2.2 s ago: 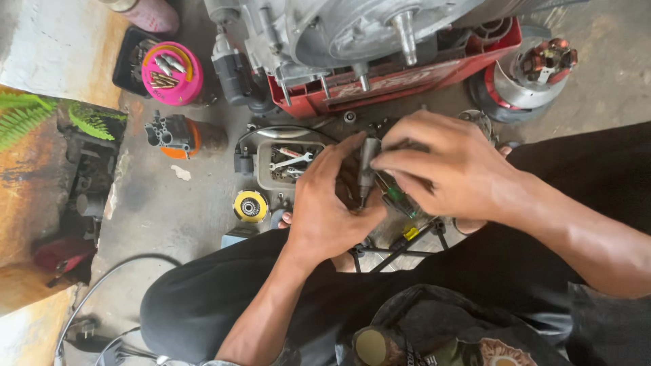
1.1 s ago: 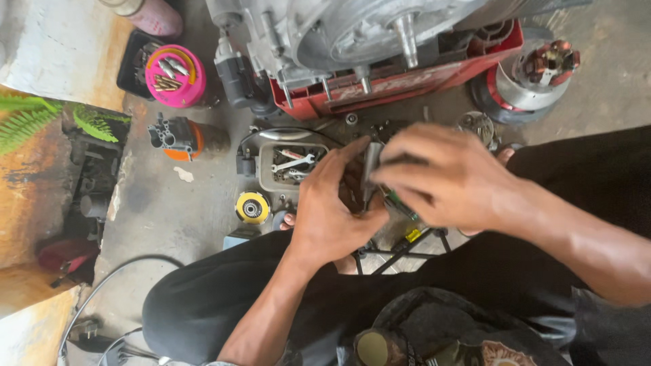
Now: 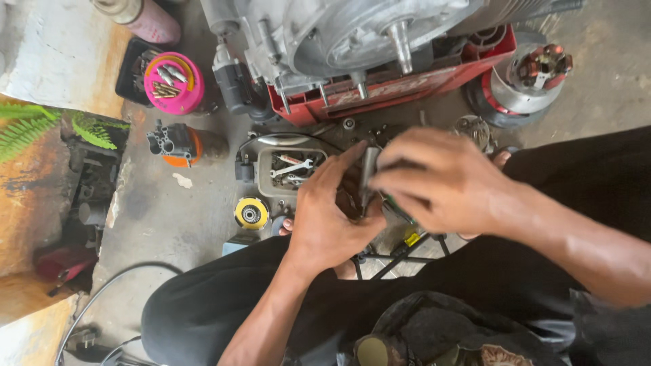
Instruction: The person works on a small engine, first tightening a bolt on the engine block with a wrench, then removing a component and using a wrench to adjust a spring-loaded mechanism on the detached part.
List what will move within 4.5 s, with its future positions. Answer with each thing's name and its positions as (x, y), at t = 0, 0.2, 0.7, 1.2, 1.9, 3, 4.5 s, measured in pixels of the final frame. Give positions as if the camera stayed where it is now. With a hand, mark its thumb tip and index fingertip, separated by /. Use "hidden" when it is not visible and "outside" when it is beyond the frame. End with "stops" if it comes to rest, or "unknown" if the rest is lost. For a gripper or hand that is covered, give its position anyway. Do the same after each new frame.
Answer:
small dark flat metal file: (401, 165) (403, 155) (405, 157) (403, 163) (402, 158) (378, 185) (377, 188)

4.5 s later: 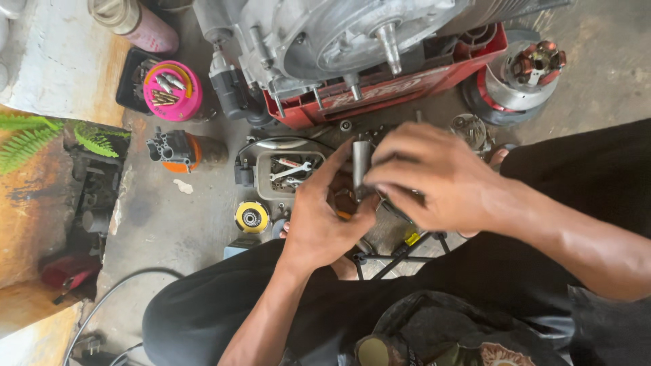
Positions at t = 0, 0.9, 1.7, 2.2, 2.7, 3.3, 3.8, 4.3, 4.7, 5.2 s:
left hand: (372, 199)/(366, 142) (372, 196)/(365, 141) (375, 197)/(363, 141) (386, 200)/(356, 137) (380, 195)/(348, 130) (383, 200)/(352, 135) (388, 206)/(351, 133) (391, 208)/(352, 131) (395, 210)/(350, 135) (398, 211)/(351, 136)
right hand: (377, 187)/(368, 184) (381, 179)/(372, 172) (376, 184)/(373, 180) (377, 183)/(375, 177) (376, 179)/(371, 174) (378, 176)/(375, 171) (379, 180)/(376, 178) stops

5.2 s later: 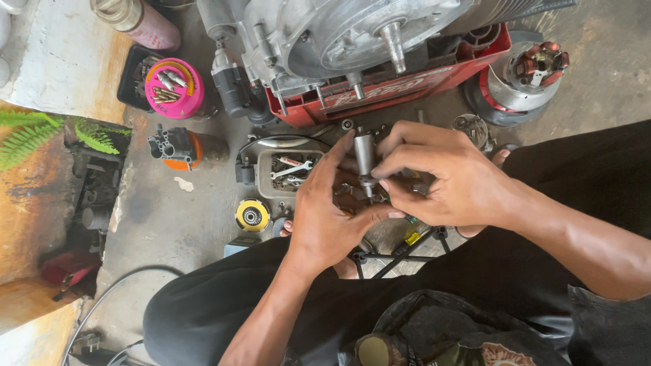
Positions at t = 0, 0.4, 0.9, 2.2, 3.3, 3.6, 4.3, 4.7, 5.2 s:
left hand: (400, 210)/(353, 134) (402, 213)/(352, 133) (393, 207)/(356, 133) (394, 208)/(359, 135) (395, 205)/(358, 135) (393, 203)/(356, 134) (392, 206)/(358, 136) (391, 204)/(356, 138) (387, 204)/(356, 137)
right hand: (384, 179)/(374, 178) (388, 183)/(390, 184) (385, 182)/(384, 180) (388, 185)/(383, 182) (385, 185)/(374, 184) (387, 183)/(381, 180) (385, 177)/(374, 173) (382, 180)/(372, 176) (382, 171)/(372, 167)

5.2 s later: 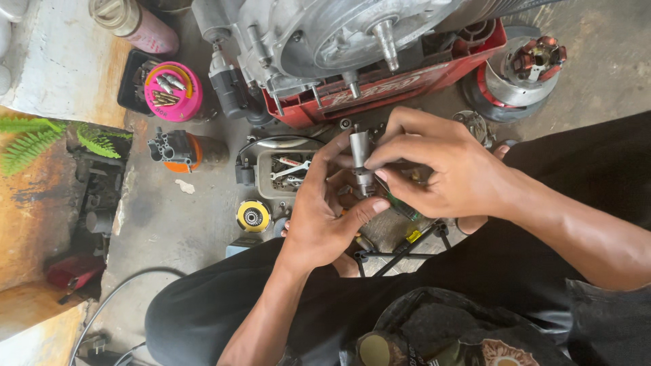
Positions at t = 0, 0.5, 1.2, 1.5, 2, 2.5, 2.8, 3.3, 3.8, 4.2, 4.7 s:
silver cylindrical metal shaft: (360, 160) (359, 161) (369, 222) (367, 223) (380, 191) (386, 146) (368, 146) (326, 140) (320, 127) (320, 122) hidden
small dark flat metal file: (369, 171) (389, 135) (403, 163) (400, 175) hidden hidden hidden hidden hidden hidden hidden
left hand: (384, 202)/(353, 137) (379, 197)/(348, 133) (357, 200)/(357, 195) (368, 209)/(349, 193) (403, 204)/(379, 155) (387, 125)/(384, 116) (365, 117)/(364, 120) (321, 114)/(330, 132) (313, 116)/(319, 111) (315, 114)/(318, 110) (315, 111)/(317, 109)
right hand: (379, 169)/(368, 165) (404, 132)/(398, 125) (414, 166)/(409, 158) (408, 176)/(399, 170) (368, 182)/(371, 169) (362, 165)/(366, 161) (383, 138)/(374, 135) (334, 158)/(335, 162) (323, 137)/(326, 150) (320, 127)/(329, 145) (319, 124)/(319, 130)

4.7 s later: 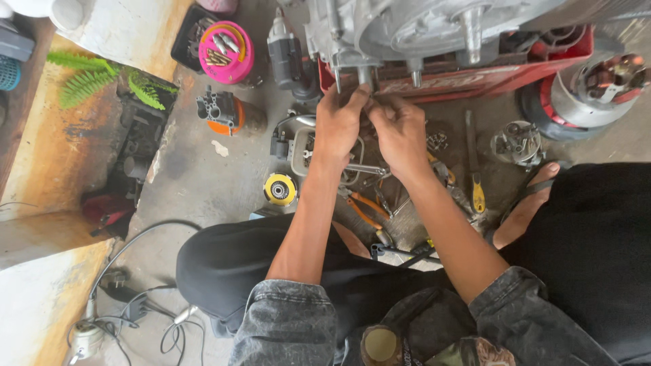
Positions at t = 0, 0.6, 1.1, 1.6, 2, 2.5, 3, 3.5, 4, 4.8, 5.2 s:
left hand: (369, 86)/(369, 85) (368, 85)/(368, 82) (369, 77)/(363, 80) (369, 77)/(366, 86) (360, 79)/(358, 84) (351, 78)/(347, 77) (342, 79)/(344, 73) (341, 84)/(346, 75) stops
right hand: (369, 100)/(366, 107) (371, 93)/(367, 103) (371, 96)/(367, 108) (375, 98)/(369, 109) (368, 92)/(370, 111) (366, 92)/(368, 108) (368, 89)/(368, 102) (367, 86)/(364, 100) (370, 85)/(360, 97) (375, 91)/(363, 102) (380, 88)/(365, 102)

